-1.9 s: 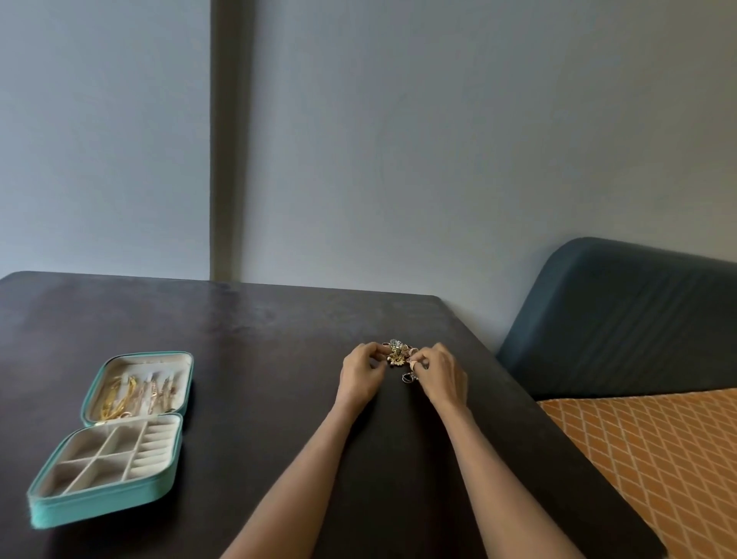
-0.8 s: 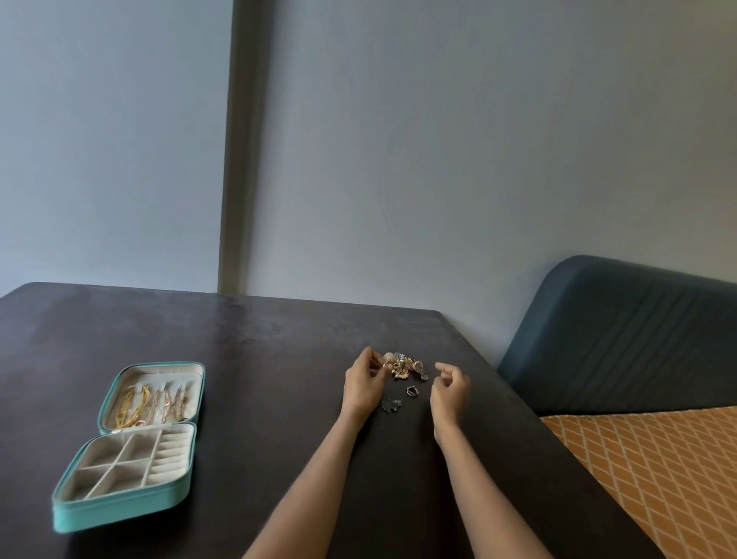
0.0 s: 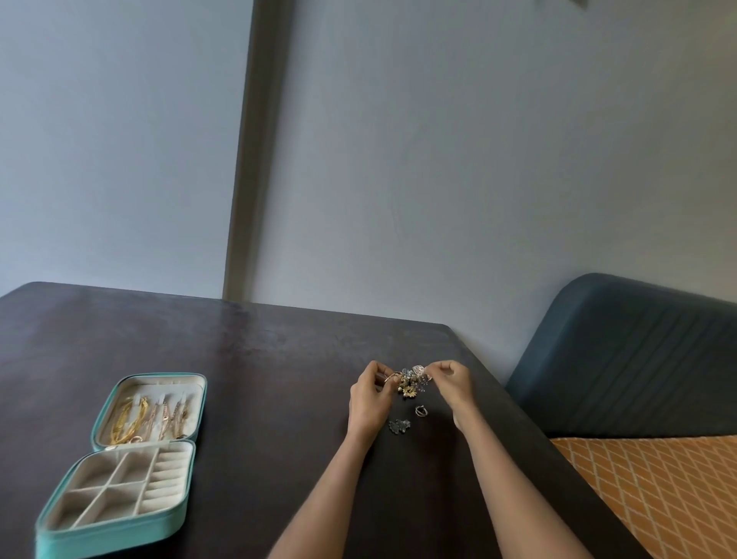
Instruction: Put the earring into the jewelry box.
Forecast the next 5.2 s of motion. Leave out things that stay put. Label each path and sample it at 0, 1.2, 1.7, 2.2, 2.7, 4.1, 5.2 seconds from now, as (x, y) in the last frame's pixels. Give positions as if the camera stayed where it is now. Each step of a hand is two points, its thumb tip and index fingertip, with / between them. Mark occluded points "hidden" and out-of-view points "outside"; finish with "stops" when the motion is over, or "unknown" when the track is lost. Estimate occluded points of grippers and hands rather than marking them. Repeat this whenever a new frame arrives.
rose gold earring: (394, 379) (397, 381) (399, 381) (378, 359) (131, 407) (104, 548) (104, 548)
rose gold earring: (420, 372) (414, 376) (425, 389) (401, 357) (170, 417) (141, 527) (116, 537)
left hand: (397, 378)/(393, 381) (400, 377)/(398, 383) (392, 373)/(398, 373) (370, 349)/(377, 351) (155, 384)/(137, 397) (82, 499)/(74, 503) (394, 432)/(390, 408)
right hand: (426, 369)/(428, 370) (429, 364)/(422, 354) (421, 375)/(411, 362) (399, 353)/(396, 342) (167, 417)/(171, 400) (164, 486)/(157, 486) (409, 417)/(413, 411)

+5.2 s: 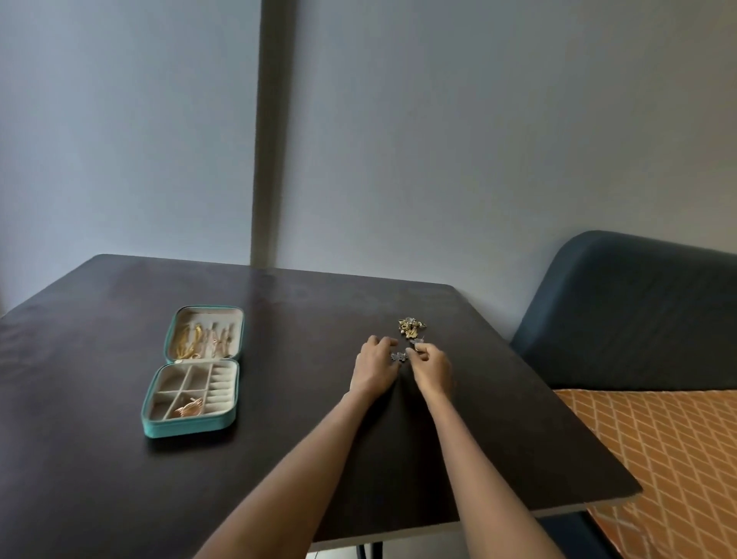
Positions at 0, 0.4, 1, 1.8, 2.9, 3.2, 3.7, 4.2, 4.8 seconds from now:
dark silver earring: (398, 357) (393, 345) hidden hidden (394, 336) (393, 329) (299, 344) (181, 365) (173, 380)
dark silver earring: (417, 342) (417, 342) (417, 342) (413, 342) (435, 328) (417, 331) (293, 319) (191, 362) (178, 377)
left hand: (395, 360)/(393, 343) (387, 338)/(395, 335) (388, 329)/(388, 330) (391, 323)/(395, 318) (396, 326)/(403, 321) (387, 326)/(394, 319) (257, 302)/(259, 303) (169, 368)/(166, 365) (174, 341)/(163, 354)
right hand: (408, 349)/(412, 345) (408, 345)/(403, 341) (433, 341)/(431, 336) (418, 333)/(419, 334) (439, 331)/(434, 323) (422, 335)/(415, 323) (303, 311)/(297, 305) (200, 345)/(205, 342) (209, 344)/(206, 344)

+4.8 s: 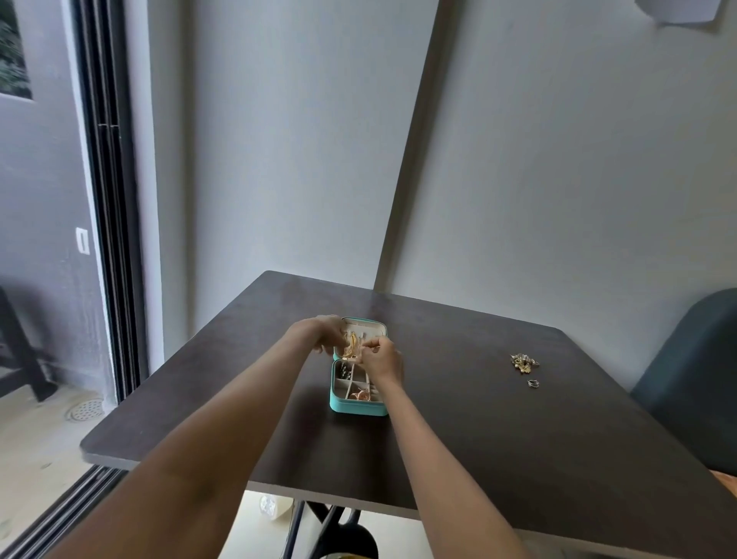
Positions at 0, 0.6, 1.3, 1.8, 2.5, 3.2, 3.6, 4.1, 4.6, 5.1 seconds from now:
gold dangling earring: (524, 368) (524, 368) (524, 368) (524, 368) (523, 368) (554, 360) (563, 364) (557, 361) (553, 354) (545, 362)
left hand: (345, 342)/(341, 350) (360, 332)/(351, 351) (507, 383)/(507, 373) (508, 361)/(513, 352) (515, 356)/(515, 353) (511, 351)/(523, 348) (518, 354)/(525, 348) stops
right hand: (367, 348)/(363, 348) (371, 348)/(365, 345) (539, 390)/(538, 383) (527, 359)/(530, 366) (526, 363)/(527, 364) (556, 356)/(552, 353) (562, 362)/(563, 358) (558, 353)/(553, 350) (555, 353)/(543, 351) (545, 361)/(554, 352)

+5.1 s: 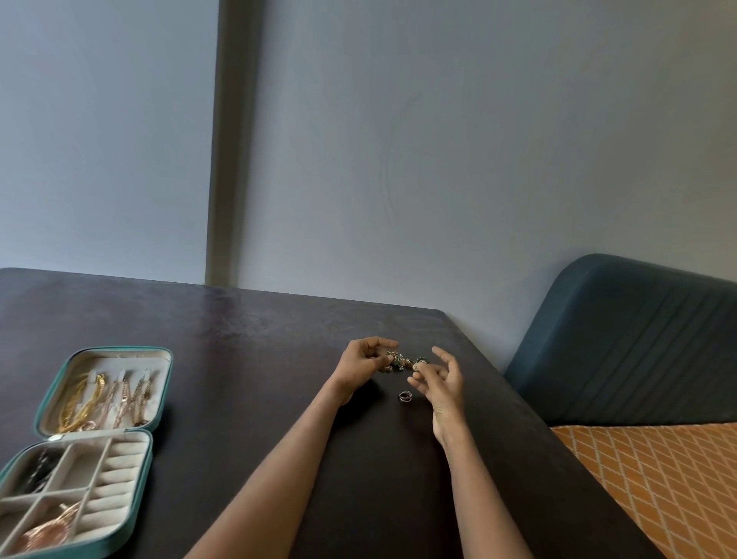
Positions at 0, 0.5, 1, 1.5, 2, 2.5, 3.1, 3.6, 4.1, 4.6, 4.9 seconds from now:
gold dangling earring: (419, 365) (412, 364) (404, 365) (399, 367) (384, 359) (306, 351) (133, 426) (97, 449) (92, 456) (88, 463) (85, 467)
gold dangling earring: (390, 358) (391, 359) (388, 358) (388, 360) (371, 355) (283, 348) (101, 435) (81, 438) (80, 451) (78, 466) (76, 474)
left hand: (388, 360)/(398, 348) (387, 361)/(396, 353) (383, 360)/(396, 350) (386, 357)/(390, 345) (368, 355)/(377, 350) (275, 343)/(287, 337) (91, 441)/(90, 431) (82, 409)/(80, 405) (68, 409)/(78, 411) (230, 386)/(238, 389) (348, 391)/(355, 384)
right hand: (419, 364)/(429, 351) (412, 361)/(422, 363) (408, 365)/(407, 359) (399, 367)/(396, 357) (389, 358)/(383, 349) (308, 347)/(302, 333) (142, 416)/(133, 414) (100, 424)/(87, 422) (116, 424)/(104, 426) (250, 382)/(246, 382) (381, 390)/(375, 381)

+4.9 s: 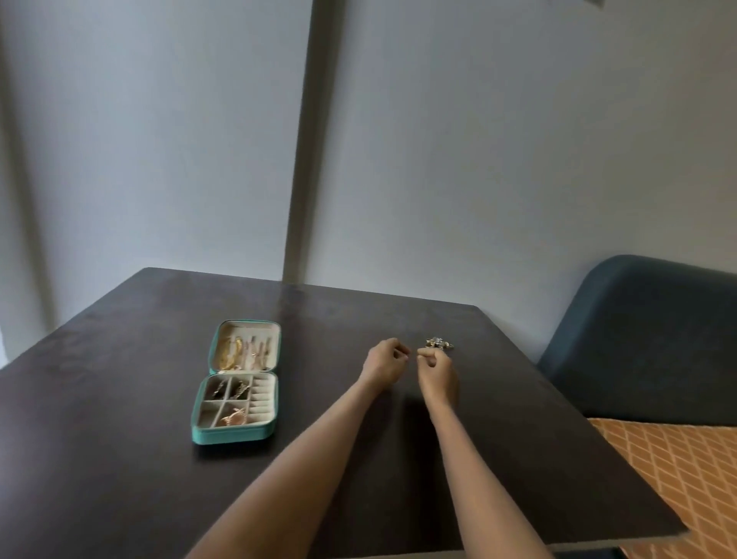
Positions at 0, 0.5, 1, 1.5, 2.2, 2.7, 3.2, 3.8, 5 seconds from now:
small silver drop earrings: (438, 342) (438, 342) (438, 336) (439, 334) (469, 331) (461, 333) (442, 333) (441, 333) (431, 340)
left hand: (403, 358)/(407, 355) (421, 341)/(426, 329) (433, 337)/(437, 331) (432, 338)/(438, 330) (438, 344)/(443, 337) (445, 343)/(447, 342) (441, 334)/(440, 336) (443, 338)/(442, 328) (426, 332)/(431, 330)
right hand: (427, 359)/(422, 353) (436, 347)/(440, 338) (441, 335)/(437, 336) (439, 335)/(437, 338) (471, 335)/(466, 334) (463, 339)/(460, 335) (444, 334)/(446, 337) (443, 333)/(440, 334) (435, 351)/(438, 352)

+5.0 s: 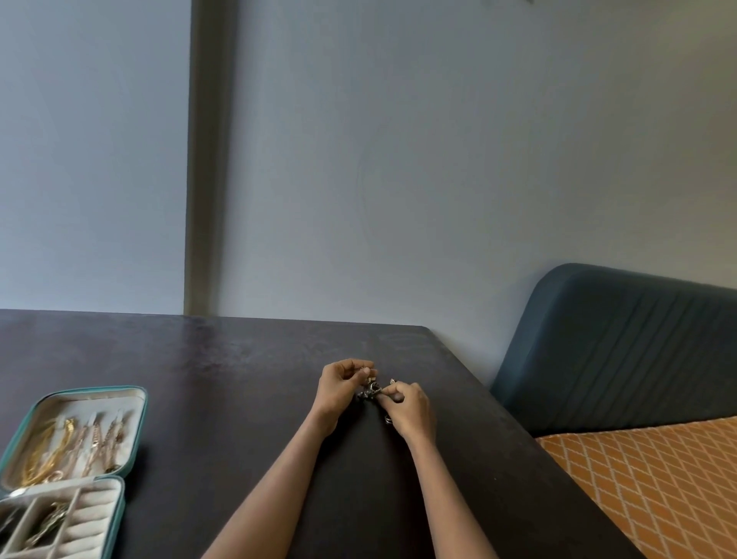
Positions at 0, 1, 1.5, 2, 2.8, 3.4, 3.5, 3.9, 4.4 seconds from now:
small silver drop earrings: (372, 382) (362, 390) (364, 384) (366, 383) (376, 382) (371, 373) (370, 378) (342, 382) (340, 365)
left hand: (365, 371)/(372, 367) (362, 381)/(366, 378) (361, 377)/(362, 374) (360, 373)/(360, 367) (376, 372)/(379, 366) (370, 365)/(374, 359) (370, 367)/(373, 362) (337, 369)/(343, 362) (341, 355)/(346, 348)
right hand: (378, 393)/(382, 393) (371, 382)/(369, 386) (364, 396)/(367, 385) (372, 395)/(377, 382) (378, 387)/(371, 387) (372, 396)/(362, 390) (378, 396)/(365, 389) (347, 412)/(377, 383) (346, 387)/(370, 368)

